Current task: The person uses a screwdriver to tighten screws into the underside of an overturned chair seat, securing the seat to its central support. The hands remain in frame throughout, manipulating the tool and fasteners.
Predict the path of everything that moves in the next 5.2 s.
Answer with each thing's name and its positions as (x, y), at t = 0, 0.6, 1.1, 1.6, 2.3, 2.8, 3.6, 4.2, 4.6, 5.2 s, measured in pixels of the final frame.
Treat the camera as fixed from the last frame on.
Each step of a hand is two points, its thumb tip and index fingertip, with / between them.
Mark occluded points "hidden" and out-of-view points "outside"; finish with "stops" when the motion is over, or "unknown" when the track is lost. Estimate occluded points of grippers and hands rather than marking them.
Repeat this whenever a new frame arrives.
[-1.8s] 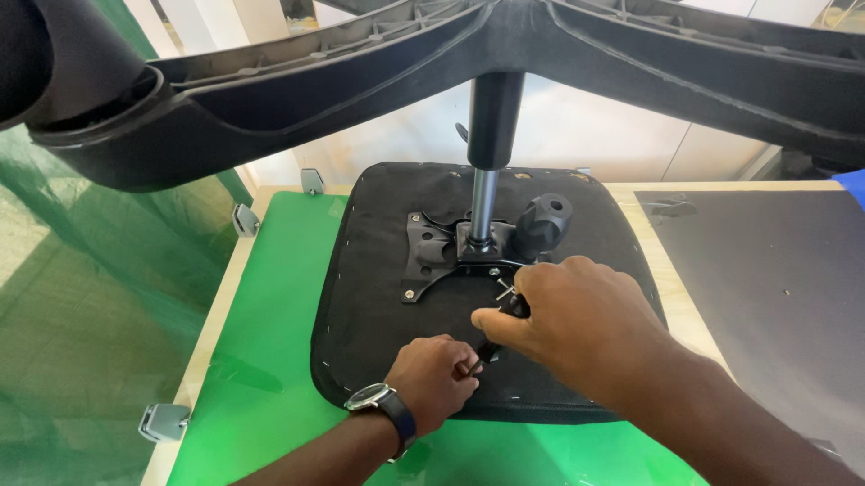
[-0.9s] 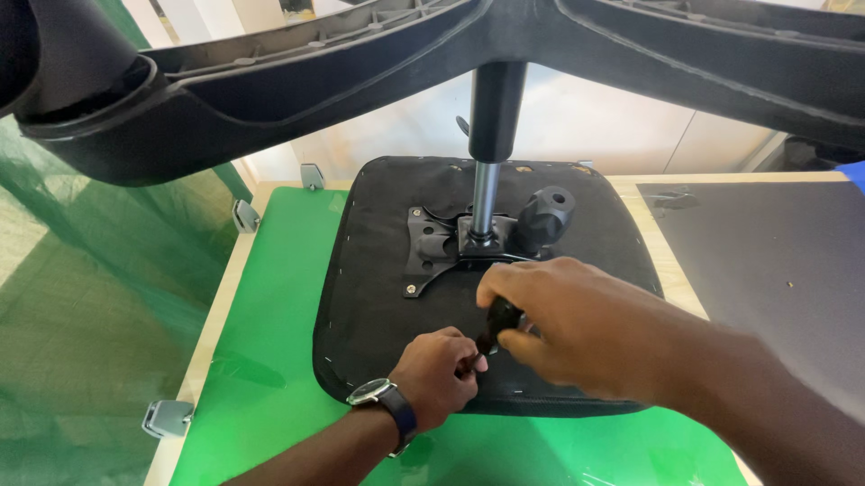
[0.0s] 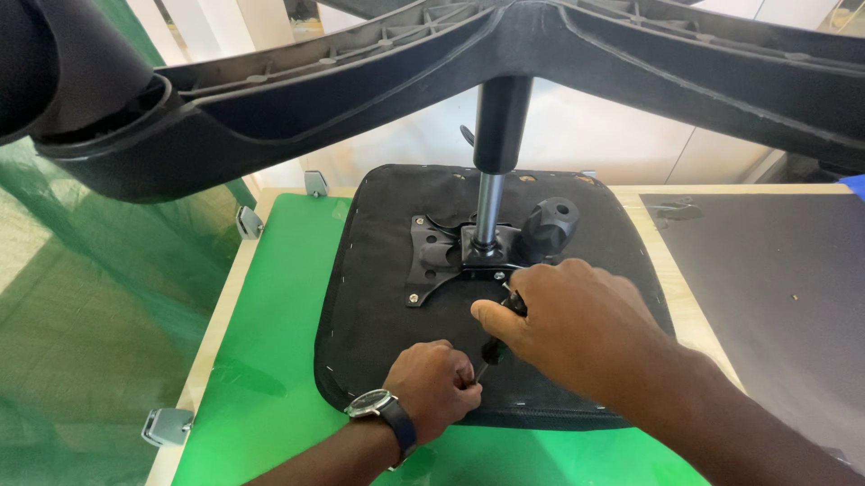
black-handled screwdriver: (497, 342) (499, 330) (494, 338) (505, 336) (496, 324) (492, 332) (502, 335) (498, 327) (502, 336) (512, 333)
left hand: (479, 392)/(467, 392) (472, 389)/(474, 382) (487, 386)/(474, 371) (481, 380)/(481, 370) (479, 387)/(481, 373) (479, 394)/(475, 383) (474, 389)/(469, 382) (476, 390)/(467, 378) (474, 390)/(473, 386) (483, 391)/(464, 390)
right hand: (485, 318)/(538, 340) (512, 330)/(508, 308) (478, 318)/(533, 319) (486, 293)/(534, 319) (513, 322)/(487, 302) (485, 326)/(514, 312) (481, 318)/(486, 291) (487, 316)/(485, 284) (472, 299)/(537, 340) (515, 293)/(557, 343)

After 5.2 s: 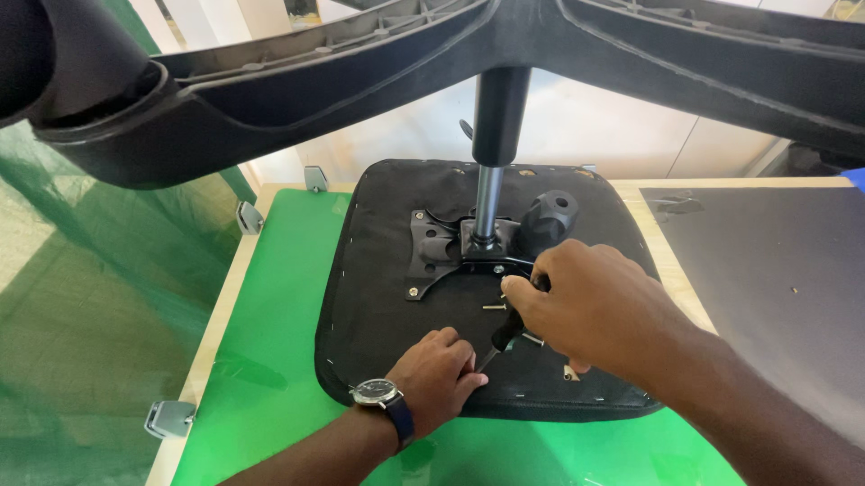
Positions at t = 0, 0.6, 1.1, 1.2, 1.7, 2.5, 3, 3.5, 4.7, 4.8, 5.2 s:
black-handled screwdriver: (512, 325) (487, 315) (491, 331) (495, 329) (496, 318) (505, 326) (503, 330) (499, 325) (492, 317) (490, 315) (493, 326)
left hand: (483, 384)/(465, 382) (470, 380)/(469, 379) (472, 382)/(470, 376) (472, 382)/(470, 375) (473, 387)/(477, 372) (476, 382)/(474, 379) (481, 384)/(473, 373) (477, 386)/(473, 377) (468, 391)/(468, 378) (466, 392)/(471, 379) (470, 385)/(468, 383)
right hand: (515, 286)/(557, 335) (472, 301)/(453, 261) (469, 314)/(530, 333) (464, 305)/(543, 332) (524, 317)/(486, 303) (489, 293)/(531, 327) (505, 345)/(460, 332) (485, 321)/(516, 325) (517, 322)/(491, 302) (516, 318)/(493, 304) (479, 301)/(536, 331)

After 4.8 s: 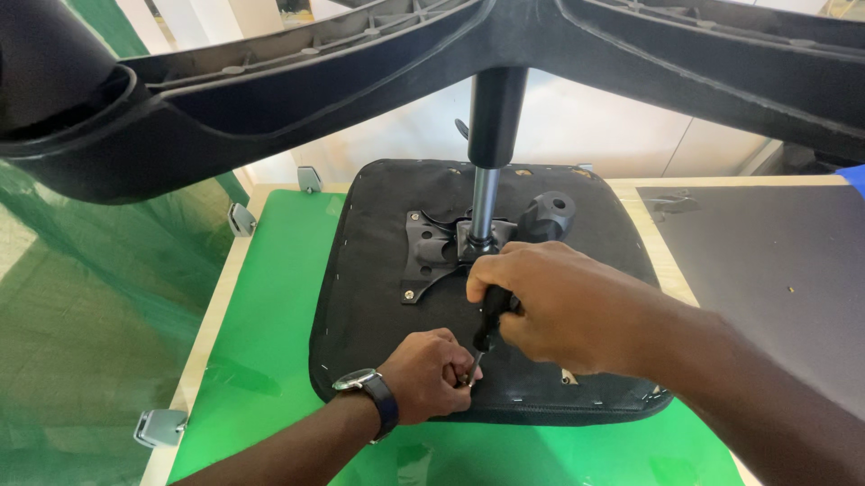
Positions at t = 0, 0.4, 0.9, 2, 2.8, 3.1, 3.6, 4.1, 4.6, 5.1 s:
black-handled screwdriver: (489, 320) (492, 332) (496, 312) (495, 330) (480, 318) (488, 333) (491, 325) (485, 326) (497, 343) (504, 315)
left hand: (464, 396)/(469, 383) (469, 389)/(466, 387) (474, 385)/(465, 376) (476, 387)/(467, 378) (472, 387)/(463, 376) (478, 390)/(462, 382) (470, 383)/(464, 380) (472, 385)/(466, 377) (482, 389)/(462, 380) (472, 377)/(469, 379)
right hand: (515, 323)/(492, 309) (478, 306)/(536, 336) (483, 322)/(468, 284) (473, 296)/(542, 326) (484, 320)/(512, 307) (465, 301)/(541, 335) (505, 344)/(468, 305) (507, 338)/(500, 331) (487, 312)/(553, 338) (537, 318)/(517, 297)

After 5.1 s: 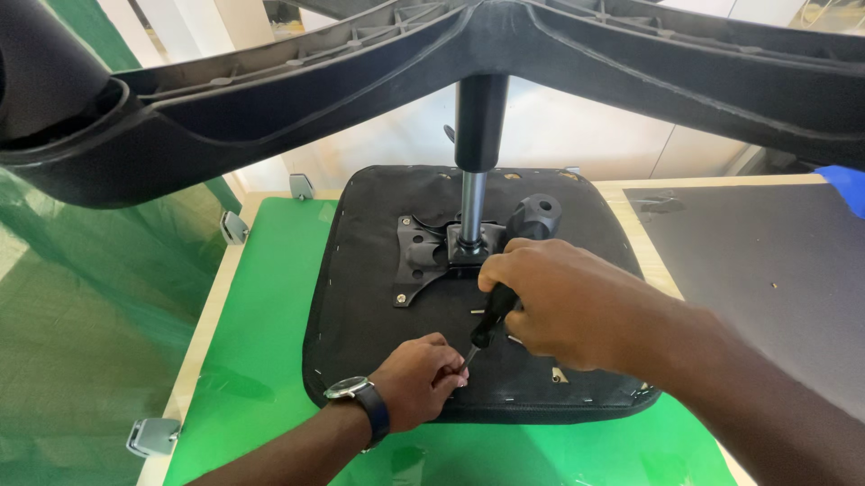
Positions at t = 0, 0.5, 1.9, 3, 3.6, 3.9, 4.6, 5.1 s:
right hand: (522, 320)/(503, 300) (503, 315)/(487, 291) (478, 335)/(482, 300) (492, 335)/(489, 293) (501, 313)/(482, 287) (470, 317)/(528, 314) (500, 329)/(492, 290) (508, 316)/(496, 295)

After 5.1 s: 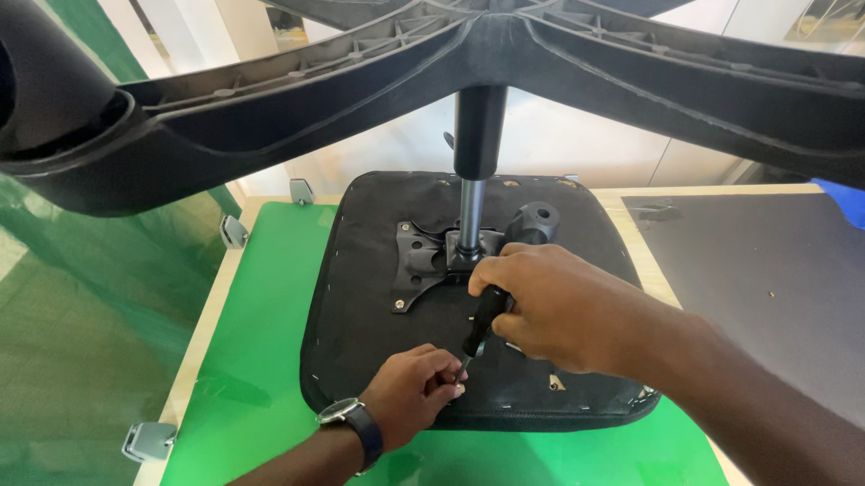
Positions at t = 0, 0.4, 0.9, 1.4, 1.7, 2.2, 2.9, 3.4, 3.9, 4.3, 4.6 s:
black-handled screwdriver: (484, 321) (486, 322) (486, 326) (485, 345) (494, 337) (475, 327) (484, 342) (478, 322) (474, 334) (479, 344) (464, 328)
right hand: (502, 326)/(490, 304) (504, 320)/(484, 295) (505, 326)/(493, 303) (472, 321)/(545, 344) (475, 352)/(489, 316) (496, 331)/(479, 309) (468, 310)/(539, 342) (485, 324)/(473, 293) (444, 293)/(495, 326) (464, 309)/(509, 333) (462, 329)/(449, 307)

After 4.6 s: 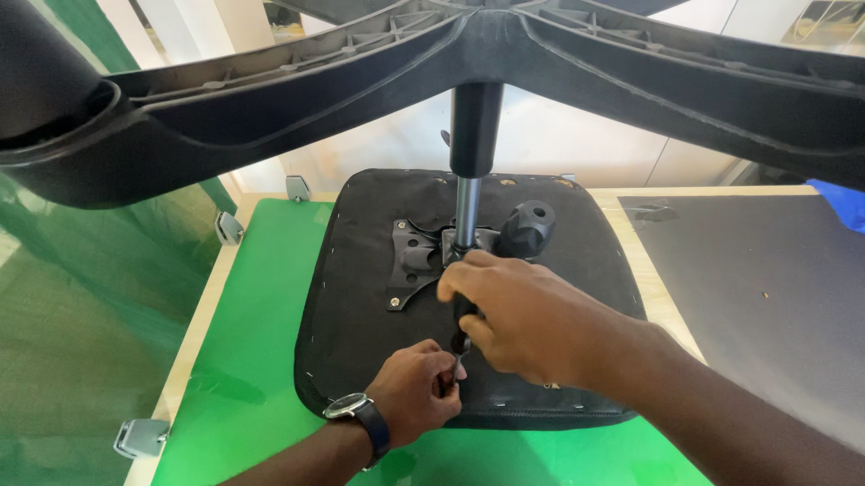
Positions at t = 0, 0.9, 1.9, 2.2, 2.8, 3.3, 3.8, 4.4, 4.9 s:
black-handled screwdriver: (462, 323) (475, 329) (478, 337) (487, 342) (474, 328) (486, 334) (480, 331) (481, 325) (467, 319)
right hand: (460, 324)/(447, 302) (485, 319)/(476, 296) (453, 303)/(531, 329) (481, 334)/(457, 298) (480, 323)/(455, 293) (493, 348)/(478, 318) (503, 338)/(491, 321) (484, 314)/(503, 308) (488, 320)/(476, 300)

